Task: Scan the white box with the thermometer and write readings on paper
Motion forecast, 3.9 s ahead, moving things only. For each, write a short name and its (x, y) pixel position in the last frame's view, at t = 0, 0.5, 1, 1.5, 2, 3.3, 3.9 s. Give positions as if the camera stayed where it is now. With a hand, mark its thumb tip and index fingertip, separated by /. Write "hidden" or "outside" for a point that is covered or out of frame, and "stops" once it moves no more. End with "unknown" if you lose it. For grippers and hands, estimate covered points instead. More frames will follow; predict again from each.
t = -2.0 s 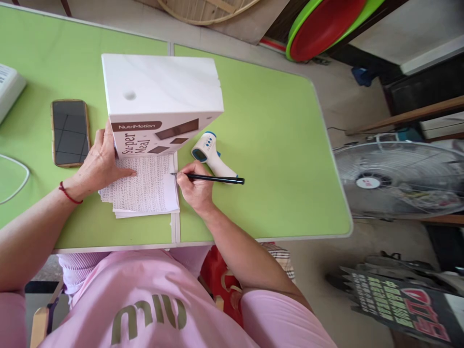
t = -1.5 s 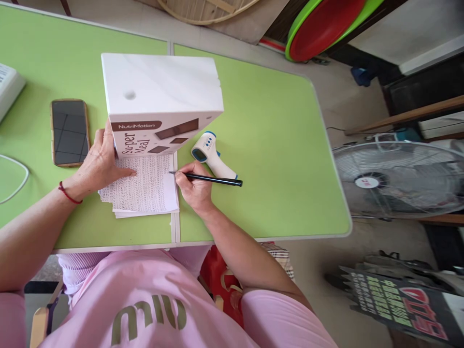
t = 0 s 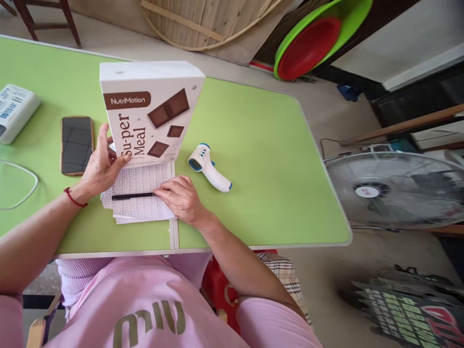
white and blue infrared thermometer: (207, 167) (205, 164) (191, 167) (171, 178) (171, 179) (207, 159) (205, 160)
right hand: (158, 193)/(150, 195) (201, 175)/(206, 159) (179, 185)/(181, 175) (163, 194)/(164, 190) (164, 194)/(163, 191) (191, 174)/(193, 165) (202, 170)/(208, 157)

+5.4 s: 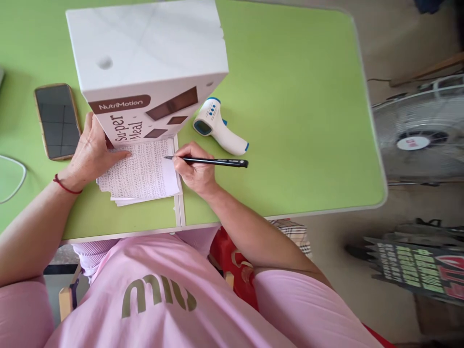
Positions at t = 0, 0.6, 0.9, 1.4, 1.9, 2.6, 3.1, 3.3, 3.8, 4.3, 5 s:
left hand: (135, 150)/(121, 119) (122, 153)/(121, 122) (122, 153)/(122, 123) (121, 153)/(121, 120) (121, 154)/(119, 118) (122, 153)/(123, 125) (122, 153)/(122, 121) (122, 153)/(123, 122) (122, 154)/(121, 119) (123, 153)/(121, 119) (129, 154)/(121, 121)

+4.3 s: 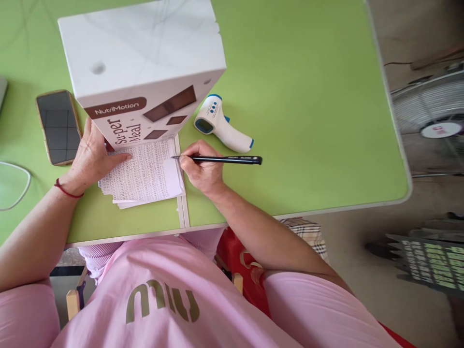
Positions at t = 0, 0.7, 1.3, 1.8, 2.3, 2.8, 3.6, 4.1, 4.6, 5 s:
white Super Meal box: (143, 73) (145, 73) (145, 73) (146, 73) (146, 75) (133, 73) (140, 81) (144, 84) stops
black pen: (218, 159) (213, 161) (213, 161) (216, 159) (209, 170) (150, 182) stops
white and blue infrared thermometer: (220, 125) (220, 125) (220, 125) (220, 125) (220, 125) (220, 125) (171, 154) (169, 158) stops
left hand: (124, 155)/(121, 121) (131, 156)/(121, 124) (126, 156)/(120, 125) (131, 152)/(122, 123) (132, 145)/(118, 123) (128, 137)/(113, 119) (129, 137)/(120, 125) (130, 140)/(121, 129) stops
right hand: (181, 157)/(183, 163) (178, 158)/(181, 164) (179, 158)/(182, 164) (178, 156)/(182, 160) (187, 157)/(180, 156) (191, 147)/(192, 134) (163, 173)/(170, 164) (160, 178)/(166, 172) stops

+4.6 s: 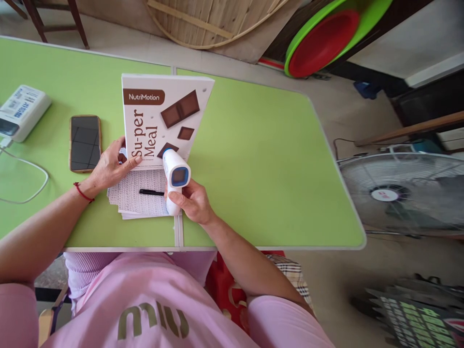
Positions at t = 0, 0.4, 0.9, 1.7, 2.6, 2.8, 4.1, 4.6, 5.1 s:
black pen: (158, 193) (158, 193) (158, 193) (158, 193) (158, 193) (158, 193) (232, 196) (212, 192) (203, 188)
white and blue infrared thermometer: (175, 179) (176, 179) (175, 179) (175, 180) (203, 155) (202, 160) (210, 167) stops
left hand: (145, 158)/(137, 150) (147, 160)/(135, 150) (150, 161)/(133, 151) (147, 162)/(136, 148) (139, 159)/(131, 132) (138, 159)/(134, 136) (141, 159)/(135, 136) (140, 171)/(138, 146) (140, 175)/(140, 140)
right hand: (166, 195)/(168, 191) (167, 195)/(168, 191) (167, 195)/(168, 191) (166, 196)/(170, 192) (192, 169)/(202, 157) (199, 168)/(206, 158) (198, 184)/(201, 184) (180, 183)/(179, 183) (175, 182)/(177, 187)

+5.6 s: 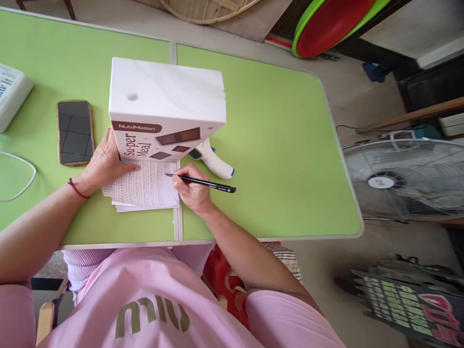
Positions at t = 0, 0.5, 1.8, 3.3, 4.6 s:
black pen: (202, 182) (205, 181) (206, 181) (209, 179) (215, 187)
right hand: (171, 176)/(174, 181) (173, 175)/(176, 179) (175, 174)/(177, 178) (177, 173)/(180, 179) (184, 172)/(183, 172)

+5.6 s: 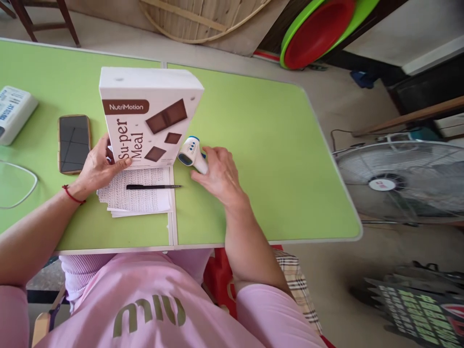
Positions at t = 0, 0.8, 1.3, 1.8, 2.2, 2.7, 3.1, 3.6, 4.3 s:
white and blue infrared thermometer: (196, 158) (167, 174) (165, 175) (167, 175) (167, 175) (167, 175) (168, 175) (190, 154) (197, 161)
left hand: (134, 160)/(123, 139) (136, 156)/(127, 148) (136, 157)/(127, 145) (136, 158)/(127, 145) (136, 160)/(125, 146) (137, 161)/(124, 146) (135, 163)/(124, 146) (132, 159)/(122, 135) (129, 162)/(127, 143)
right hand: (187, 170)/(192, 157) (156, 190)/(160, 186) (153, 190)/(158, 187) (154, 189)/(159, 188) (153, 189)/(160, 189) (154, 192)/(159, 187) (157, 196)/(161, 187) (182, 166)/(185, 153) (170, 183)/(165, 180)

